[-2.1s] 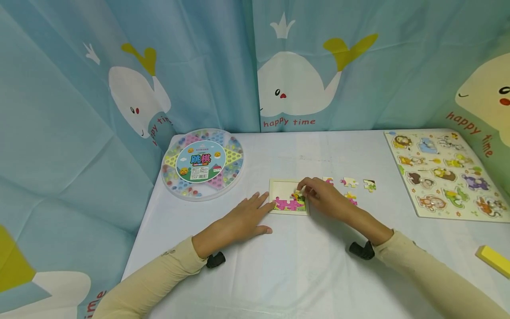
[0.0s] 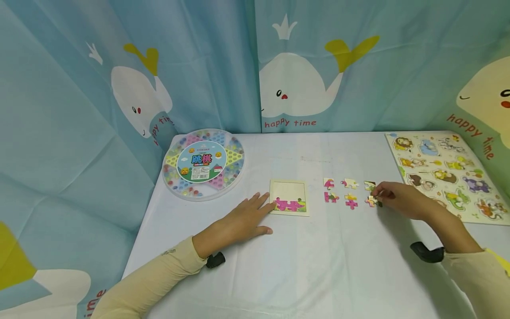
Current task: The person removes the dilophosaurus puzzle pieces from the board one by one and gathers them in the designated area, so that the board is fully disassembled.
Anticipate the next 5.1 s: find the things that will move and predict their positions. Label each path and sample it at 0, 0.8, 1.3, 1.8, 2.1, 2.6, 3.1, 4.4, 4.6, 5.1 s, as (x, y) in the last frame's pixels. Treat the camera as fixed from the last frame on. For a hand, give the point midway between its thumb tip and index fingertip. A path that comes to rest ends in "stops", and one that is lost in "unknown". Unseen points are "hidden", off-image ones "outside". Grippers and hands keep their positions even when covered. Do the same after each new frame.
pink and green corner puzzle piece: (280, 206) (280, 206) (280, 206) (280, 206) (280, 205) (279, 205) (279, 204) (313, 186) (328, 187) (334, 210)
right hand: (386, 197) (385, 199) (338, 189) (290, 201) (288, 203) (289, 204) (288, 204) (325, 185) (341, 184) (347, 207)

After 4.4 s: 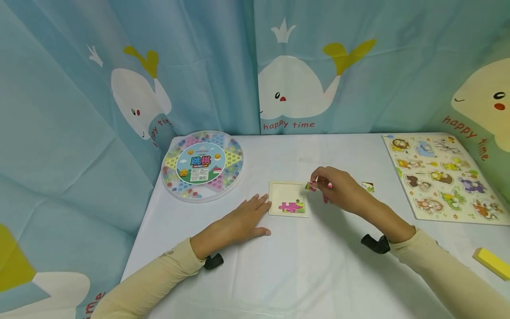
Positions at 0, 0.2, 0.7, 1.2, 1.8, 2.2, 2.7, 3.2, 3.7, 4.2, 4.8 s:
pink and green corner puzzle piece: (312, 187) (326, 188) (333, 211) (332, 213) (332, 214) (331, 214) hidden hidden hidden hidden hidden
right hand: (324, 185) (339, 184) (346, 207) (340, 209) (339, 208) (339, 208) (315, 200) (299, 209) (299, 209) (299, 208) (304, 205)

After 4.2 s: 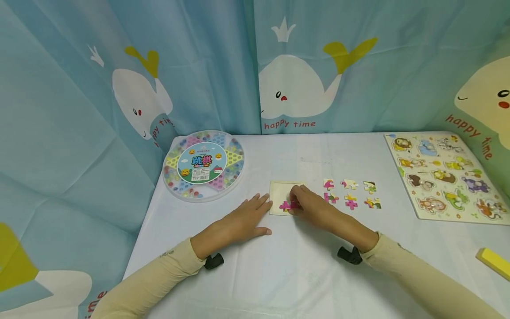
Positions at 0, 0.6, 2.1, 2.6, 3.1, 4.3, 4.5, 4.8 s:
mostly pink puzzle piece: (288, 206) (291, 204) (354, 218) (354, 219) hidden hidden hidden hidden
right hand: (300, 208) (305, 204) (367, 217) (365, 217) (336, 202) (310, 205) (310, 204) (314, 197)

